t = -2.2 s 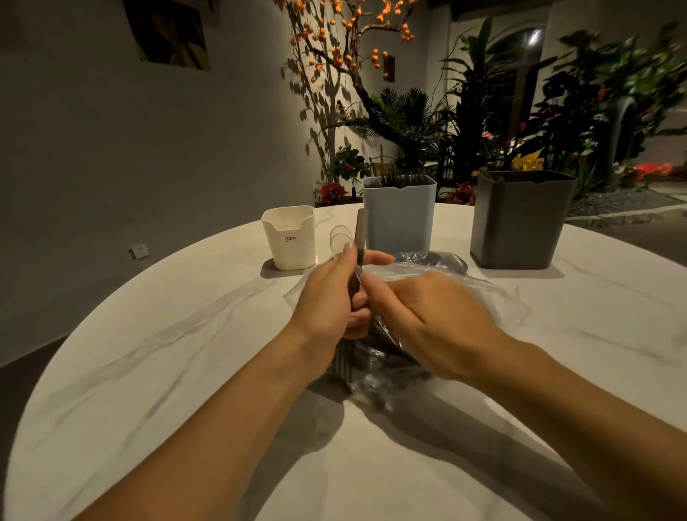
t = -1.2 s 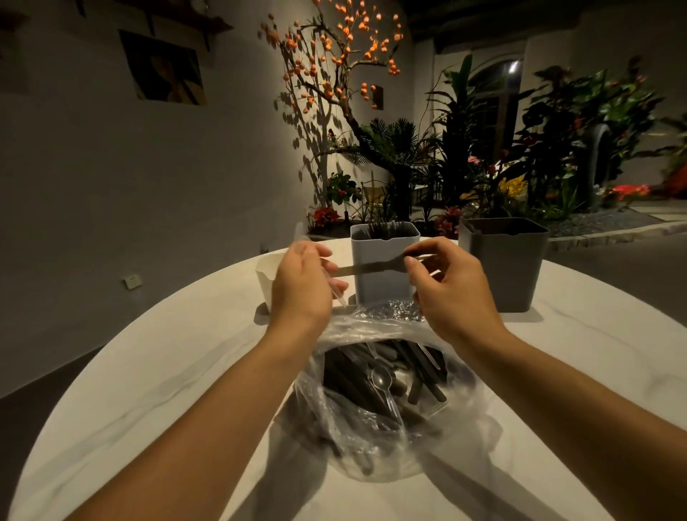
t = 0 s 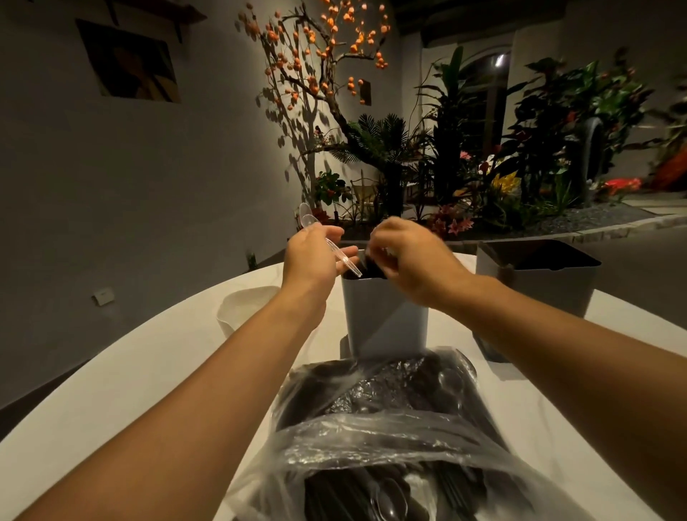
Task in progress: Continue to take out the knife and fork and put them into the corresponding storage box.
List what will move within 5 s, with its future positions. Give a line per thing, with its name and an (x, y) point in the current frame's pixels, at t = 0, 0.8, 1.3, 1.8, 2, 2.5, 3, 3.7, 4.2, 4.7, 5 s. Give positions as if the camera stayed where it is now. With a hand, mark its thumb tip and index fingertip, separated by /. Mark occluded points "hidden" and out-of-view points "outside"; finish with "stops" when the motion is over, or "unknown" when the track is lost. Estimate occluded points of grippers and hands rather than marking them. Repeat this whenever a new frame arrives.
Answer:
clear plastic spoon: (331, 244) (285, 253) (247, 260) hidden hidden hidden hidden hidden hidden hidden hidden
dark plastic knife: hidden hidden hidden hidden hidden hidden hidden hidden hidden (318, 461) (304, 461)
clear plastic bag of cutlery: (392, 462) (392, 462) (392, 462) (392, 462) (392, 462) (392, 462) (389, 453) (385, 455) (385, 443) (390, 449) (390, 449)
left hand: (315, 229)/(340, 233) (287, 258)/(311, 285) (175, 233)/(238, 257) (182, 261)/(227, 281) (193, 260)/(232, 282) (380, 453)/(378, 495) outside/(378, 464) outside/(367, 478) outside/(370, 458) (337, 466)/(356, 472) (274, 430)/(314, 441)
right hand: (373, 252)/(367, 243) (289, 249)/(282, 227) (256, 241)/(242, 230) (262, 295)/(248, 294) (272, 281)/(262, 281) (399, 495)/outside (391, 481)/(399, 456) outside/(419, 515) outside/(386, 493) (417, 496)/(389, 500) outside/(358, 479)

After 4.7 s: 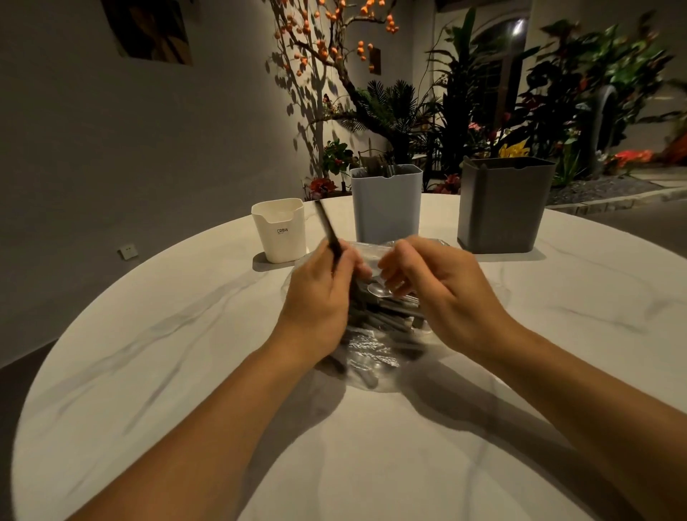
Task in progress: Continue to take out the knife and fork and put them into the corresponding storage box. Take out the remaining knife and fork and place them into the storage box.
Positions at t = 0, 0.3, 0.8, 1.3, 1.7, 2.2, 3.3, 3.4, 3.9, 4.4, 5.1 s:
dark plastic knife: (337, 249) (328, 253) (366, 243) (385, 249) (372, 266) (386, 246) (530, 94) (531, 86) (488, 158) hidden hidden
dark plastic fork: (339, 256) (331, 256) (369, 245) (387, 252) (370, 268) (382, 239) (483, 133) (483, 127) (454, 162) (417, 108) (376, 157)
left hand: (349, 248)/(361, 262) (309, 233)/(335, 240) (354, 255)/(352, 256) (365, 281)/(377, 223) (377, 268)/(377, 263) (388, 235)/(405, 266) (515, 71)/(538, 111) (513, 64)/(535, 105) (486, 106)/(482, 139) (417, 95)/(425, 93) (333, 144)/(344, 133)
right hand: (397, 246)/(381, 264) (366, 297)/(362, 266) (391, 268)/(383, 268) (402, 254)/(395, 276) (402, 244)/(391, 258) (409, 224)/(403, 210) (551, 72)/(557, 15) (554, 53)/(558, 10) (512, 142)/(503, 135) (440, 73)/(441, 41) (395, 146)/(383, 143)

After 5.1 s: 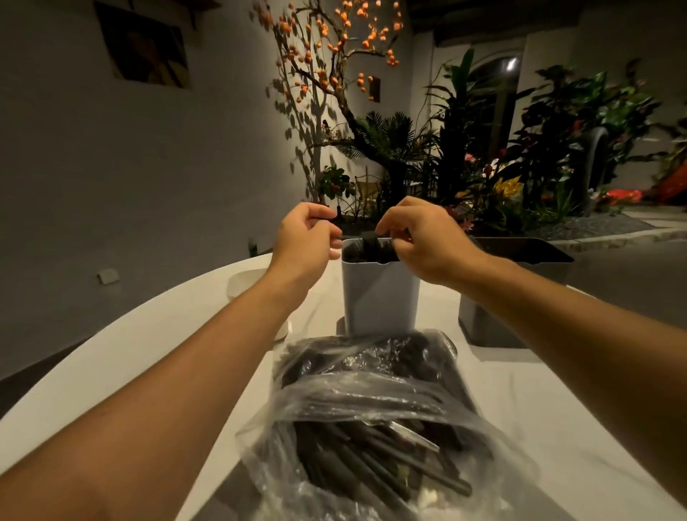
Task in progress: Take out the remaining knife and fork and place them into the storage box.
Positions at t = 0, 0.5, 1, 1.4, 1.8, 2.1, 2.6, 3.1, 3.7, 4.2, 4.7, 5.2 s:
dark plastic knife: hidden hidden hidden hidden hidden hidden hidden hidden (364, 407) (241, 351) (322, 383) (343, 401)
dark plastic fork: hidden hidden hidden hidden hidden hidden hidden hidden (372, 411) (319, 415) (360, 404) (344, 436)
clear plastic spoon: hidden hidden hidden hidden hidden hidden hidden hidden hidden (222, 358) (320, 372) (361, 384)
clear plastic bag of cutlery: (378, 435) (378, 435) (375, 416) (373, 413) (373, 412) (370, 417) (371, 419) (369, 428) (372, 439) stops
left hand: (320, 229)/(334, 218) (339, 415)/(362, 393) (362, 481)/(359, 379) (341, 451)/(356, 412) (327, 445)/(353, 408) (331, 435)/(353, 398) (337, 446)/(357, 398) (363, 436)/(365, 398) (345, 424)/(362, 402) (262, 340)/(292, 354) (361, 387)/(404, 424) (357, 397)/(364, 445)
right hand: (392, 234)/(378, 229) (407, 436)/(406, 447) (355, 449)/(359, 434) (371, 453)/(361, 432) (342, 471)/(359, 430) (350, 457)/(373, 432) (376, 441)/(391, 425) (345, 452)/(365, 432) (345, 484)/(361, 392) (393, 386)/(353, 401) (425, 371)/(356, 390) (399, 414)/(374, 350)

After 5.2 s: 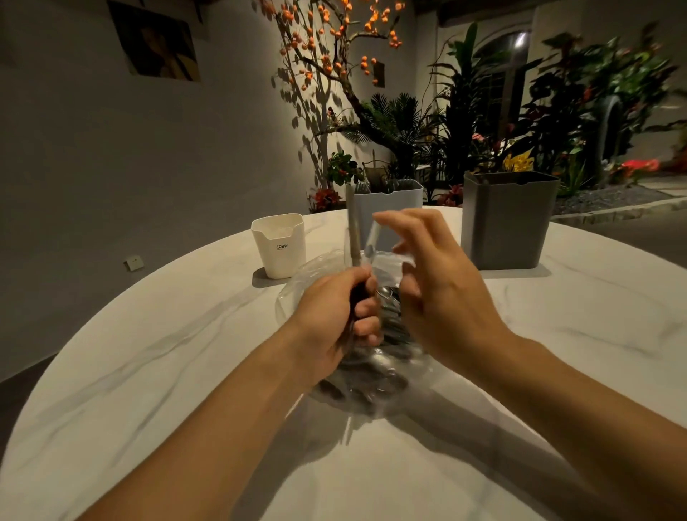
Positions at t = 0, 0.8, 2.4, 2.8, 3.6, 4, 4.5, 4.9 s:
dark plastic knife: (355, 263) (396, 237) (366, 232) (382, 219) (504, 177) (550, 109) (524, 138) hidden
dark plastic fork: (357, 290) (391, 259) (377, 238) (379, 225) (461, 164) (484, 158) (470, 160) (446, 181)
clear plastic spoon: (369, 249) (381, 237) hidden hidden hidden hidden hidden hidden
left hand: (366, 265)/(373, 290) (332, 240)/(381, 274) (385, 234)/(400, 243) (391, 201)/(410, 216) (473, 147)/(492, 167) (502, 122)/(524, 140) (483, 133)/(499, 146) (463, 132)/(481, 171)
right hand: (400, 274)/(378, 217) (364, 259)/(352, 288) (371, 303)/(374, 264) (419, 198)/(410, 210) (523, 129)/(528, 92) (571, 86)/(587, 31) (527, 125)/(531, 93) (471, 120)/(466, 111)

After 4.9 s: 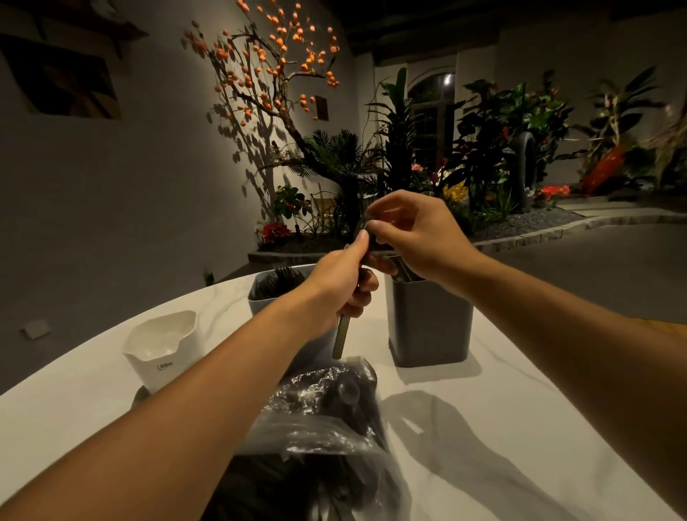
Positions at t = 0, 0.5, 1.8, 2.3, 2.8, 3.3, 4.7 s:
dark plastic fork: (351, 290) (300, 214) hidden hidden hidden hidden hidden
clear plastic spoon: hidden (261, 284) (153, 313) hidden hidden hidden hidden
clear plastic bag of cutlery: (306, 457) (306, 457) (306, 457) (306, 457) (306, 457) (292, 474) outside
left hand: (364, 234)/(390, 276) (256, 211)/(293, 236) (59, 269)/(137, 290) (80, 281)/(144, 301) (167, 342)/(188, 389) (227, 472)/(260, 426) (255, 513)/(266, 484)
right hand: (371, 221)/(366, 209) (325, 171)/(318, 142) (151, 287)/(149, 285) (172, 306)/(159, 302) (184, 382)/(211, 416) outside/(277, 487) outside/(228, 520)

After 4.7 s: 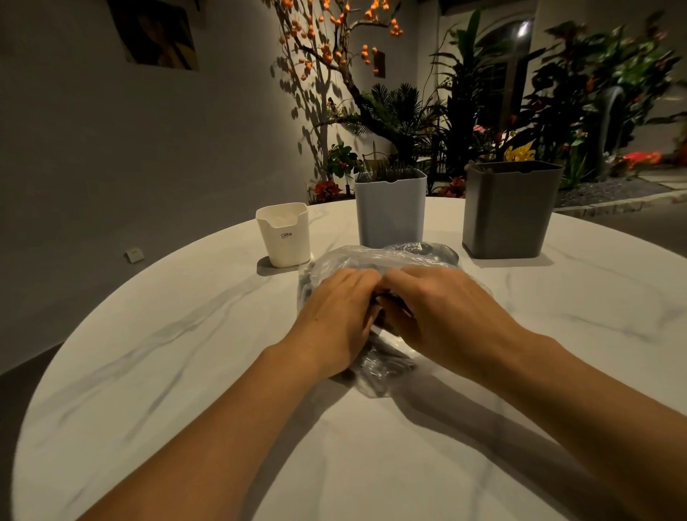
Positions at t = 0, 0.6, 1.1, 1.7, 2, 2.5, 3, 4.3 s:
bunch of dark plastic knives: hidden (328, 239) (359, 246) (385, 249) (380, 265) (376, 269) (393, 278) (520, 116)
left hand: (381, 303)/(387, 290) (337, 223)/(367, 239) (374, 234)/(407, 258) (373, 281)/(386, 234) (378, 267)/(377, 277) (390, 254)/(409, 270) (415, 263)/(404, 293) (519, 125)/(528, 134)
right hand: (372, 312)/(372, 291) (432, 232)/(387, 257) (388, 259)/(362, 278) (406, 257)/(394, 280) (439, 219)/(414, 240) (406, 252)/(402, 251) (409, 233)/(402, 214) (539, 85)/(541, 24)

